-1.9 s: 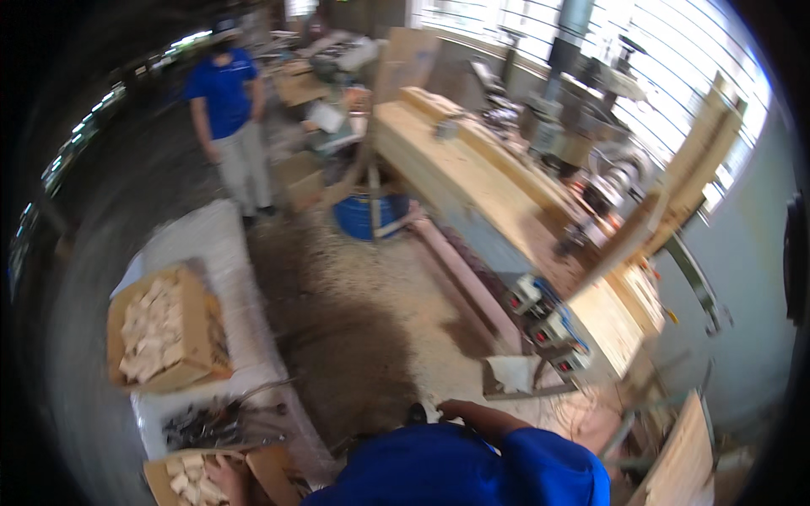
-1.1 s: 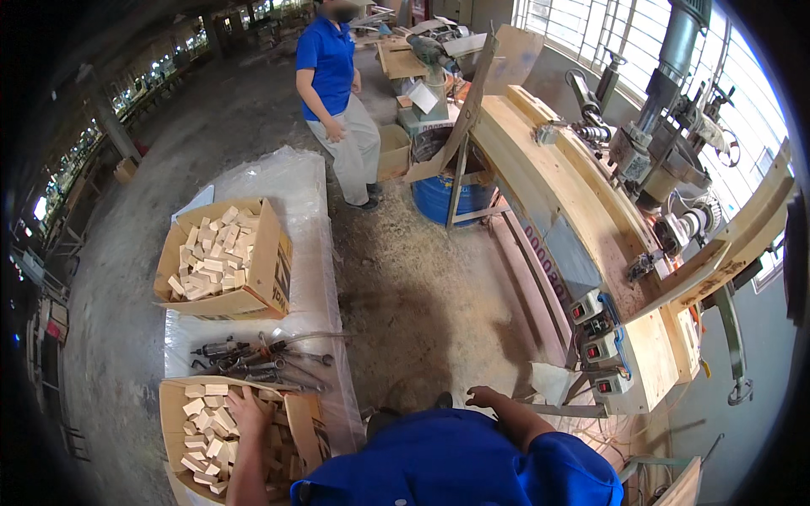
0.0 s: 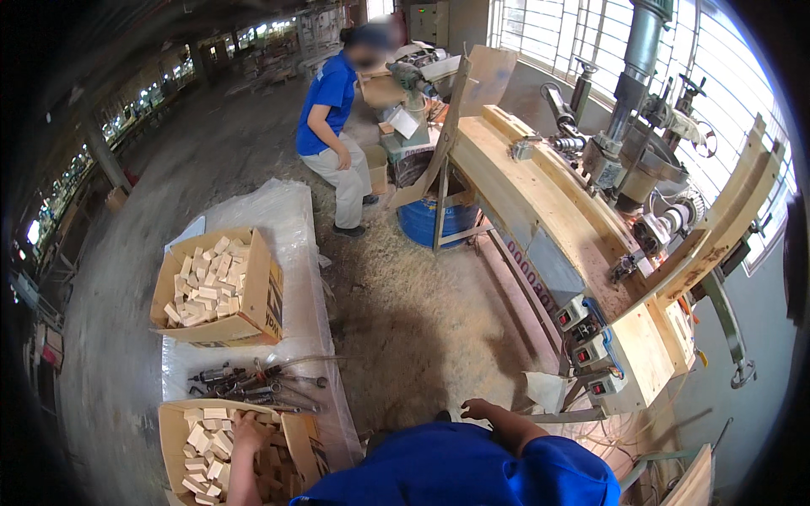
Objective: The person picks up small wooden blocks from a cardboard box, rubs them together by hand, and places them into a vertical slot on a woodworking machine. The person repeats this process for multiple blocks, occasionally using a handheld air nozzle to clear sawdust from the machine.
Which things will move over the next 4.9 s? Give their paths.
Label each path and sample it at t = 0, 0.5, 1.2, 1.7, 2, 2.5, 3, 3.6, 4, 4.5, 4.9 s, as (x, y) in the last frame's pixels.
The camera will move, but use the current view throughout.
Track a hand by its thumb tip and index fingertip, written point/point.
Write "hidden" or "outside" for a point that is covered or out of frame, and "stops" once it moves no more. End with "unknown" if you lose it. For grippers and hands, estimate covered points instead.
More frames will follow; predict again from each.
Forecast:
left hand: (274, 432)/(256, 414) (280, 434)/(257, 412) (279, 435)/(256, 413) (279, 436)/(255, 415) (273, 437)/(251, 416) (266, 440)/(245, 419) (268, 440)/(247, 422) (268, 442)/(247, 423) (269, 442)/(249, 422) (266, 439)/(249, 422) (261, 440)/(239, 420)
right hand: (455, 420)/(458, 407) (452, 421)/(454, 410) (449, 422)/(452, 411) (450, 422)/(452, 410) (442, 425)/(445, 414) (437, 430)/(442, 419) stops

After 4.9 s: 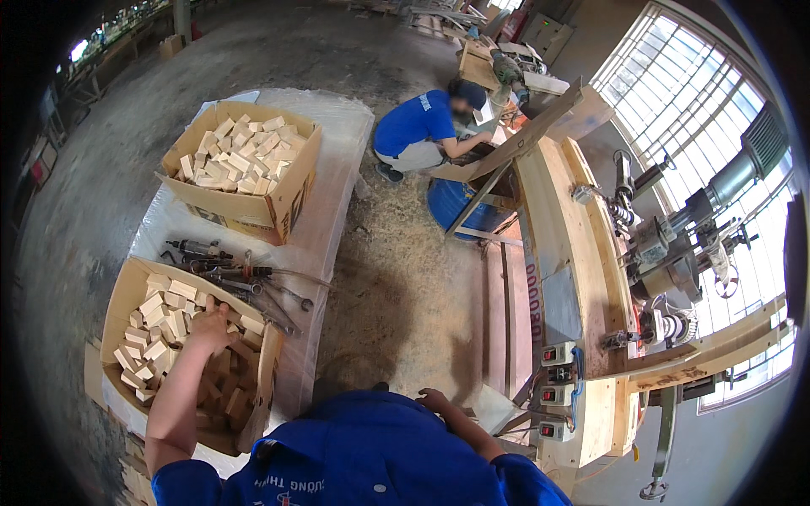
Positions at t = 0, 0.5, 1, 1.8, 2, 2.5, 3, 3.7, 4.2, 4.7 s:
stack of small wooden blocks: hidden hidden (182, 360) (249, 399) (413, 445) (383, 423) (390, 412) (385, 385) (376, 367) (370, 387)
left hand: (238, 341)/(221, 308) (211, 348)/(209, 330) (194, 370)/(189, 362) (266, 406)/(259, 401) (416, 431)/(415, 418) (405, 422)/(394, 406) (412, 423)/(399, 401) (383, 387)/(375, 353) (353, 352)/(371, 343) (369, 383)/(373, 367)
right hand: (411, 402)/(418, 392) (405, 419)/(409, 409) (359, 427)/(359, 414) (463, 403)/(451, 388) (455, 398)/(420, 407) (392, 378)/(363, 388) (395, 379)/(369, 386) (420, 379)/(394, 359) (408, 400)/(424, 353) (385, 408)/(399, 369)

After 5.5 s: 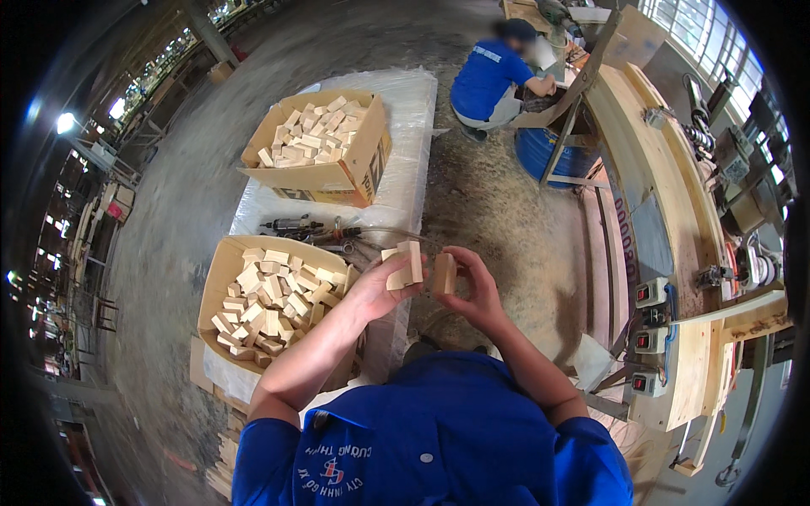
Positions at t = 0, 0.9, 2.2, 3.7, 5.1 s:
stack of small wooden blocks: (415, 268) (427, 279) (414, 271) (419, 282) (402, 285)
left hand: (402, 254)/(416, 250) (423, 274)/(429, 263) (406, 265)/(410, 252) (416, 278)/(417, 265) (403, 280)/(416, 269)
right hand: (439, 297)/(450, 251) (438, 299)/(446, 253) (451, 280)/(450, 242) (437, 307)/(435, 258) (419, 304)/(407, 247)

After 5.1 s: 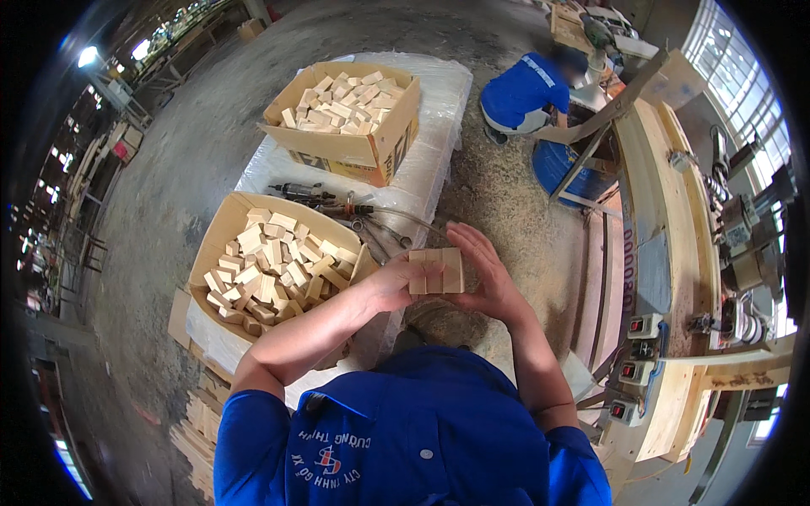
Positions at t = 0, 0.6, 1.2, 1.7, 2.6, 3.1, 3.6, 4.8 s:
stack of small wooden blocks: (435, 271) (403, 244) (367, 220) (320, 235) (443, 205) (410, 221) (357, 252) (369, 262)
left hand: (438, 265)/(448, 256) (407, 242)/(405, 229) (370, 215)/(378, 206) (329, 220)/(337, 216) (447, 214)/(430, 183) (412, 213)/(411, 199) (326, 198)/(383, 213) (237, 256)/(233, 237)
right hand: (449, 293)/(453, 232) (403, 283)/(425, 225) (386, 250)/(364, 179) (341, 259)/(306, 198) (467, 242)/(465, 177) (427, 251)/(415, 195) (381, 277)/(354, 218) (381, 288)/(377, 230)

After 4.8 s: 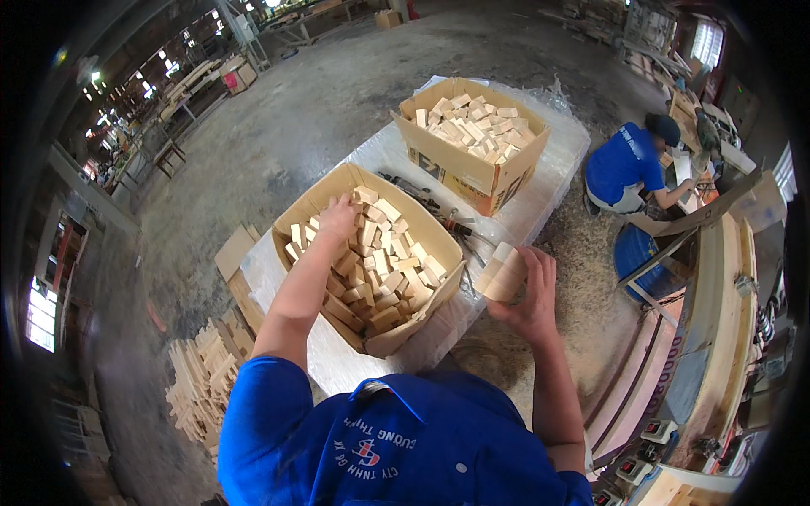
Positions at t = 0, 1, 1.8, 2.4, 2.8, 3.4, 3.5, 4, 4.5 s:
stack of small wooden blocks: (501, 273) (546, 285) (593, 259) hidden hidden hidden hidden hidden hidden
small wooden block: (344, 206) (496, 240) (508, 257) (584, 286) hidden hidden hidden (561, 266) (384, 194)
left hand: (355, 225)/(357, 207) (491, 242)/(502, 226) (509, 266)/(514, 245) (588, 297)/(583, 276) (592, 284)/(585, 260) (594, 288)/(595, 264) (594, 290)/(595, 266) (567, 271)/(562, 252) (399, 197)/(396, 189)
right hand: (499, 298)/(521, 250) (560, 305)/(536, 261) (584, 281)/(624, 244) unknown

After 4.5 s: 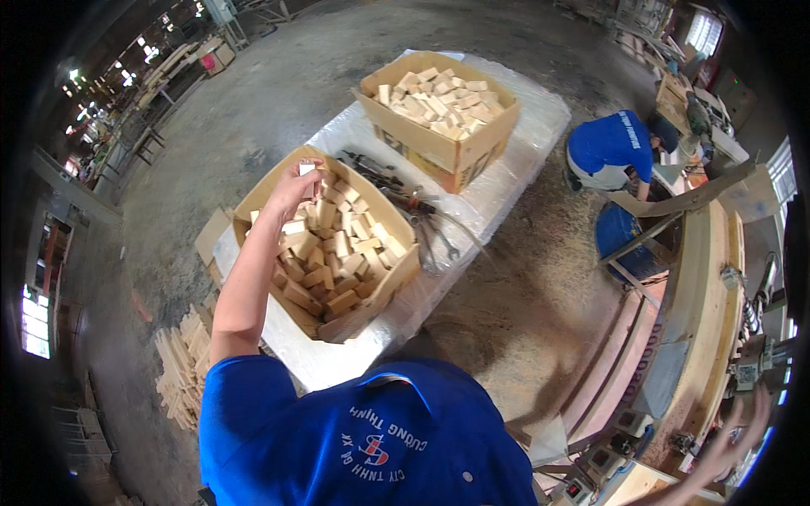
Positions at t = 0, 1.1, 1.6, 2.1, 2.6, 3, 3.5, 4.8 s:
cardboard box of wooden blocks: (327, 247) (289, 250) (321, 245) (325, 250) (305, 242) stops
small wooden block: hidden hidden hidden hidden hidden (317, 253) (290, 171) (320, 209)
small wooden block: hidden hidden hidden hidden hidden hidden (331, 255) (329, 214)
left hand: (323, 173)/(322, 165) (247, 175)/(227, 162) (226, 203)/(214, 210) (216, 204)/(205, 211) (295, 256)/(307, 237) (311, 257)/(315, 245) (287, 167)/(295, 158) (319, 215)/(330, 197)
right hand: (742, 408)/(760, 390) (325, 273)/(328, 253) (390, 301)/(393, 286) (393, 312)/(399, 312) (352, 274)/(354, 273) (344, 251)/(338, 248) (331, 260)/(334, 250) (335, 223)/(340, 207)

